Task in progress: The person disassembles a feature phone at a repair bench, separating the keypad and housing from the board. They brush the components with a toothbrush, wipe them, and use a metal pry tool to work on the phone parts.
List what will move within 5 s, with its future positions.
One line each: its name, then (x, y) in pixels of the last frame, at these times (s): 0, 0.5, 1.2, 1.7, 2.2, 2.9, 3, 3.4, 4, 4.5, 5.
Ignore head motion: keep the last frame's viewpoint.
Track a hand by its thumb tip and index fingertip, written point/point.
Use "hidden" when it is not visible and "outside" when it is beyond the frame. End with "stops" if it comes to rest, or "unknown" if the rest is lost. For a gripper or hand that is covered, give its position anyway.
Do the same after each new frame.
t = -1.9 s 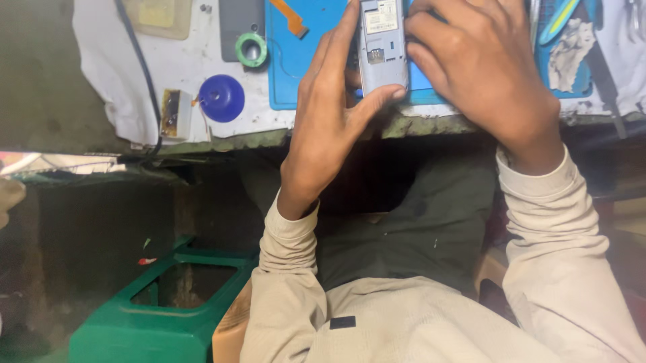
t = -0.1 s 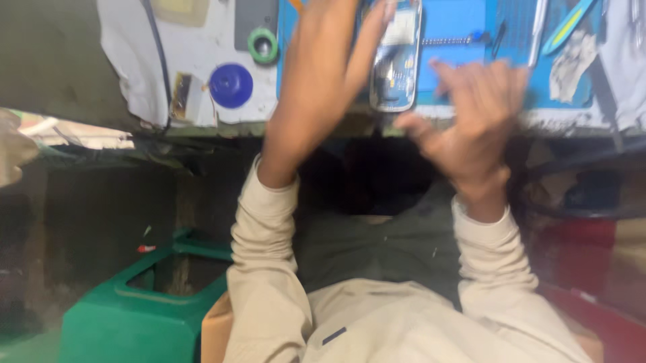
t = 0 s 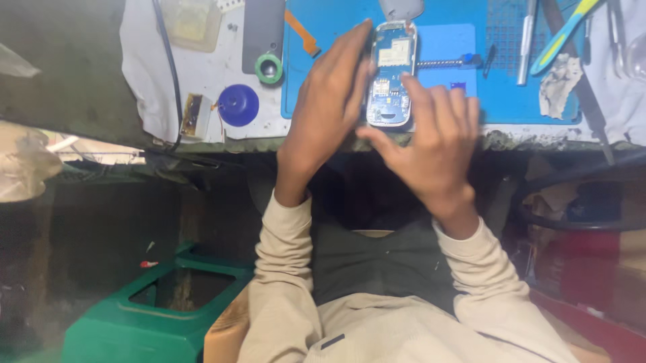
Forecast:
blue phone circuit board with screen: (393, 74) (476, 114) (416, 93) (394, 128) (375, 145) (368, 148) (372, 151) (384, 161) (480, 157) (474, 160) (525, 185)
white phone front housing with keypad: (390, 125) (459, 126) (414, 109) (380, 135) (356, 152) (353, 143) (356, 147) (365, 150) (357, 154) (349, 145) (313, 94)
left hand: (374, 65)/(368, 25) (389, 115)/(364, 31) (384, 101)/(351, 41) (404, 163)/(355, 87) (354, 181)/(352, 96) (337, 162)/(359, 127) (340, 165)/(361, 130) (348, 170)/(357, 135) (339, 181)/(330, 131) (340, 169)/(298, 127) (316, 46)/(315, 47)
right hand: (373, 131)/(409, 84) (478, 157)/(514, 114) (439, 120)/(452, 95) (412, 167)/(426, 155) (365, 208)/(391, 189) (359, 174)/(364, 171) (361, 177)/(369, 175) (368, 190)/(380, 188) (494, 188)/(483, 166) (495, 187)/(484, 172) (539, 204)/(533, 190)

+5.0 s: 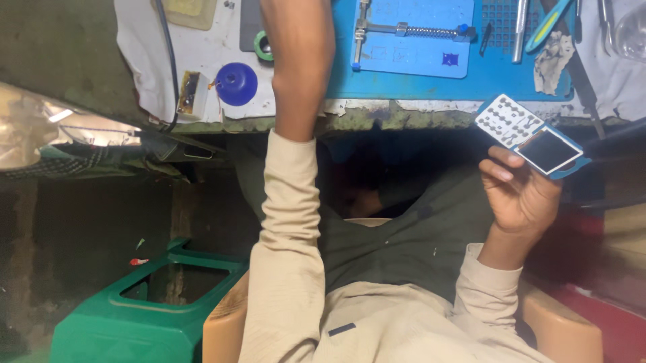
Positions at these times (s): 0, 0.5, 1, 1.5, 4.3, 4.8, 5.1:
grey phone back housing: hidden hidden hidden hidden hidden (410, 9) (425, 17)
blue phone circuit board with screen: (530, 138) (513, 125) (457, 93) (410, 20) (453, 54) (405, 47) (405, 47)
white phone front housing with keypad: (313, 43) outside stops
blue circuit board holder with spring clamp: (414, 32) (409, 15) outside stops
left hand: outside (359, 6)/(362, 3) (424, 98)/(420, 63) (408, 86)/(393, 53) unknown
right hand: (544, 154)/(537, 142) (528, 141)/(523, 135) (506, 110)/(477, 103) (469, 116)/(476, 90) (420, 105)/(423, 88) (422, 103)/(433, 79) (435, 76)/(456, 57)

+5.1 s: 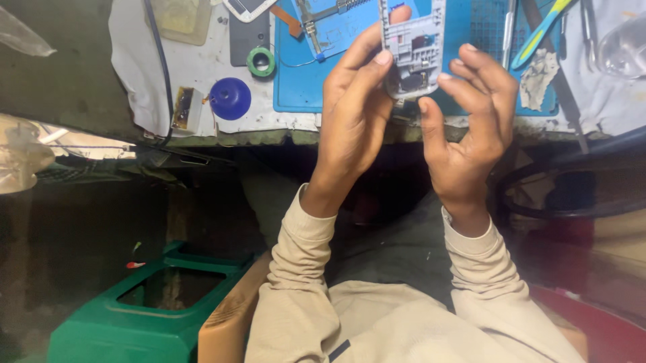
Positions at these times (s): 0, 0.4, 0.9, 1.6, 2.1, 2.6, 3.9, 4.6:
grey phone back housing: (414, 42) (423, 45) (415, 51) (417, 72) (415, 91) (436, 93) (437, 101) (412, 93)
left hand: (385, 58)/(401, 25) (381, 66)/(398, 37) (390, 88)/(396, 49) (420, 120)/(415, 69) (414, 136)/(420, 104) (415, 151)/(418, 121) (416, 163)/(419, 145) (406, 142)/(418, 114)
right hand: (423, 98)/(443, 82) (417, 101)/(445, 85) (416, 113)/(444, 87) (444, 123)/(449, 116) (434, 149)/(444, 140) (432, 147)/(439, 137) (430, 159)/(446, 150) (432, 144)/(451, 124)

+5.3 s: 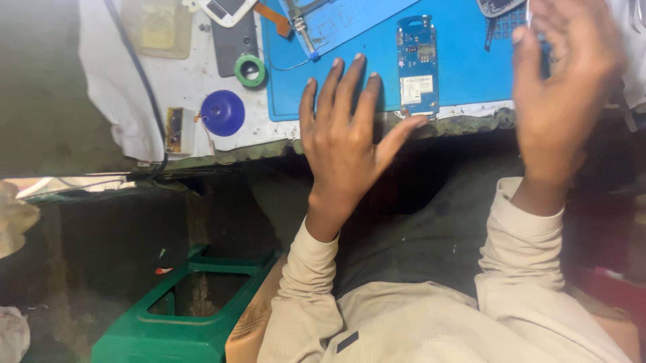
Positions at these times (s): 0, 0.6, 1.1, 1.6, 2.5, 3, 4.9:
blue phone circuit board with screen: (417, 68) (425, 54) (417, 60) stops
clear spray bottle: outside outside outside outside (629, 267) (601, 265) (557, 220)
blue and yellow toothbrush: (567, 16) (567, 16) (567, 16) (567, 16) hidden hidden (534, 157)
left hand: (418, 115)/(373, 79) (387, 75)/(387, 55) (416, 96)/(394, 50) (456, 141)/(434, 97) unknown
right hand: (519, 47)/(526, 13) (620, 61)/(629, 44) unknown

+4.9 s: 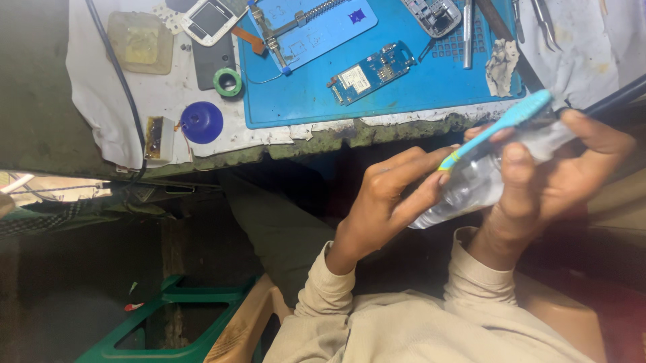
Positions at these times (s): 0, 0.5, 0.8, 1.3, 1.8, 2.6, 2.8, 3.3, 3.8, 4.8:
clear spray bottle: (487, 176) (506, 101) (517, 56) outside stops
blue and yellow toothbrush: (474, 143) (403, 137) (402, 125) (418, 117) (410, 71) (398, 69) (398, 57) (398, 61) (388, 80) (393, 74)
left hand: (440, 181)/(450, 150) (392, 150)/(413, 136) (399, 143)/(416, 128) (418, 139)/(421, 118) (353, 76)/(332, 50) (346, 75)/(322, 47) (345, 72)/(321, 46) (344, 77)/(320, 53) (342, 77)/(319, 53) (338, 83)/(314, 60)

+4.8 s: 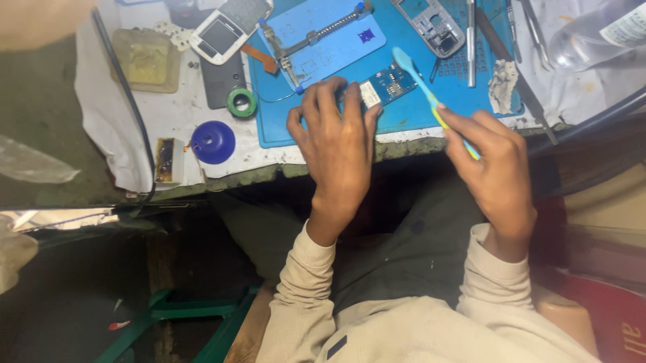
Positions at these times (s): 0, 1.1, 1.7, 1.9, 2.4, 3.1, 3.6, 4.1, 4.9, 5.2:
blue phone circuit board with screen: (381, 88) (404, 82) (405, 82) (408, 86) (400, 90) (380, 96) (370, 86) (367, 82) (420, 103) (407, 85)
blue and yellow toothbrush: (434, 103) (482, 148) (479, 147) (480, 149) (475, 148) (472, 150) (469, 150) (469, 151) (489, 139) (488, 134)
left hand: (378, 110)/(355, 89) (371, 119)/(395, 86) (373, 119)/(396, 87) (374, 117)/(391, 86) (390, 110)/(360, 77) (344, 113)/(339, 99) (359, 120)/(346, 92) (324, 114)/(330, 102) (395, 143)/(375, 83) (318, 128)/(277, 104)
right hand: (448, 139)/(444, 110) (493, 173)/(497, 151) (491, 171)/(493, 149) (491, 172)/(493, 153) (486, 170)/(488, 156) (483, 173)/(486, 160) (480, 173)/(483, 160) (478, 174)/(482, 161) (499, 162)/(512, 138) (496, 160)/(506, 142)

